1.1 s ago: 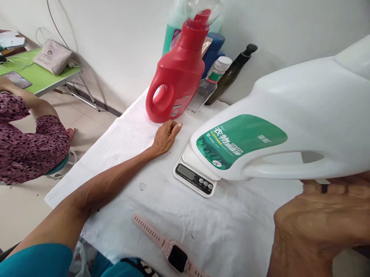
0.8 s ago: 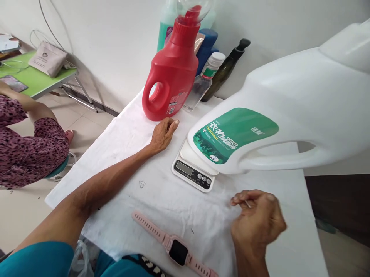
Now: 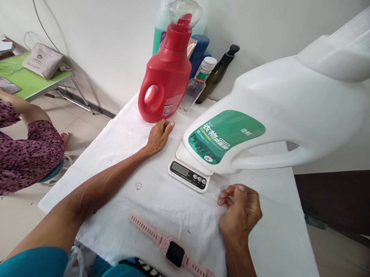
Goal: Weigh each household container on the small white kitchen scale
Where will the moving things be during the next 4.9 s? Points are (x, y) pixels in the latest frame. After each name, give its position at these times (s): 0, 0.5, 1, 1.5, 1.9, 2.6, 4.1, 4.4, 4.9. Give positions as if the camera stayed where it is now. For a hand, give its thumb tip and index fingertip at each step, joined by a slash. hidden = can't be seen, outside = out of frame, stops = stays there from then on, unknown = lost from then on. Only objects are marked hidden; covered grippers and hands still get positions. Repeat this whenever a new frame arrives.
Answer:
white detergent jug with green label: (272, 112) (268, 112) (268, 114) (167, 111) (142, 111) (146, 99) stops
dark green pump bottle: (216, 76) (216, 76) (216, 76) (216, 76) (216, 76) (216, 76) (250, 115) (243, 131) (234, 128)
left hand: (173, 122)/(168, 130) (169, 122)/(167, 132) (144, 143)/(151, 155) (192, 263)/(163, 230) (185, 265)/(159, 225) (168, 158)/(160, 180) (173, 162)/(164, 179) stops
right hand: (242, 184)/(237, 191) (293, 127)/(288, 146) (273, 135)/(300, 165) (164, 122)/(189, 145) (140, 118)/(154, 124) (219, 107)/(224, 111) (249, 105)/(261, 102) (225, 132)/(234, 121) (209, 134)/(221, 121)

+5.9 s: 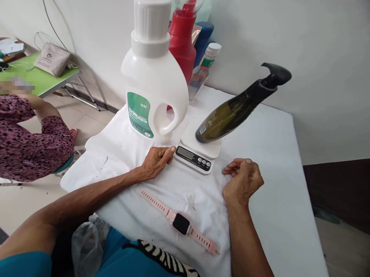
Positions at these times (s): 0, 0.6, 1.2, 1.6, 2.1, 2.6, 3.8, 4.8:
dark green pump bottle: (234, 112) (234, 112) (234, 112) (234, 109) (299, 78) (281, 84) (272, 79) (272, 79)
clear bottle with white cap: (201, 72) (201, 72) (201, 72) (201, 72) (201, 72) (201, 72) hidden (234, 113)
left hand: (176, 146)/(166, 164) (199, 137)/(183, 155) (190, 136)/(179, 156) (191, 139)/(180, 156) stops
right hand: (248, 156)/(235, 162) (248, 157)/(233, 163) (221, 136)/(252, 117) (206, 125)/(225, 113) (248, 95)/(275, 87) (252, 96)/(282, 89) unknown

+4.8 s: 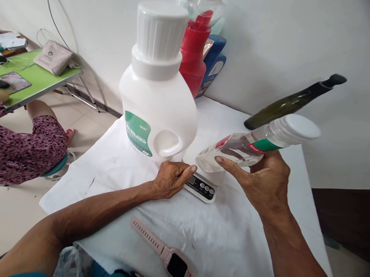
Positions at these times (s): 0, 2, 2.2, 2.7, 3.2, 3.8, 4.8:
white detergent jug with green label: (158, 100) (158, 100) (158, 100) (158, 100) (158, 100) (158, 100) (150, 105)
clear bottle with white cap: (249, 148) (243, 150) (243, 150) (272, 149) (314, 134) (306, 126) (349, 124)

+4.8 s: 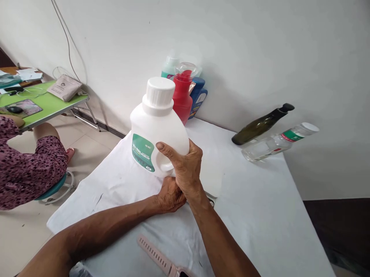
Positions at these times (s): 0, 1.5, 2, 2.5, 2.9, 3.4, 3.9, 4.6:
white detergent jug with green label: (158, 131) (233, 141) (233, 152) (233, 160) (233, 160) (233, 160) (233, 160) (268, 143)
right hand: (155, 144)/(165, 138) (266, 153)/(291, 176) unknown

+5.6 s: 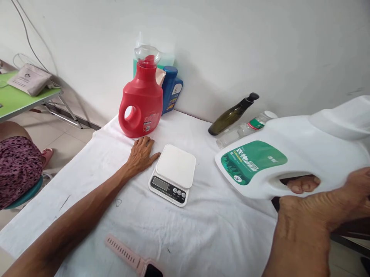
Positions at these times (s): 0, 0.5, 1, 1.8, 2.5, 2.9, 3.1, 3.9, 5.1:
white detergent jug with green label: (298, 152) (274, 151) (265, 150) stops
red detergent jug with clear cap: (142, 102) (142, 102) (142, 102) (145, 101) (193, 126) (202, 136) stops
left hand: (158, 153)/(155, 144) (158, 152)/(155, 144) (147, 130)/(136, 116) (145, 99)/(129, 109) (187, 135)/(144, 139) (199, 145)/(166, 147) (199, 144)/(168, 147) (171, 120)/(166, 137) unknown

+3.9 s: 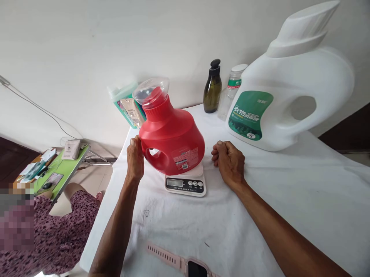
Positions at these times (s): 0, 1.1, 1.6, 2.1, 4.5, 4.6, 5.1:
right hand: (217, 140)/(214, 150) (188, 137)/(186, 127) (188, 137)/(187, 125) (187, 131)/(187, 122) (243, 169)/(237, 161) (241, 170)/(235, 161) (240, 171)/(234, 163)

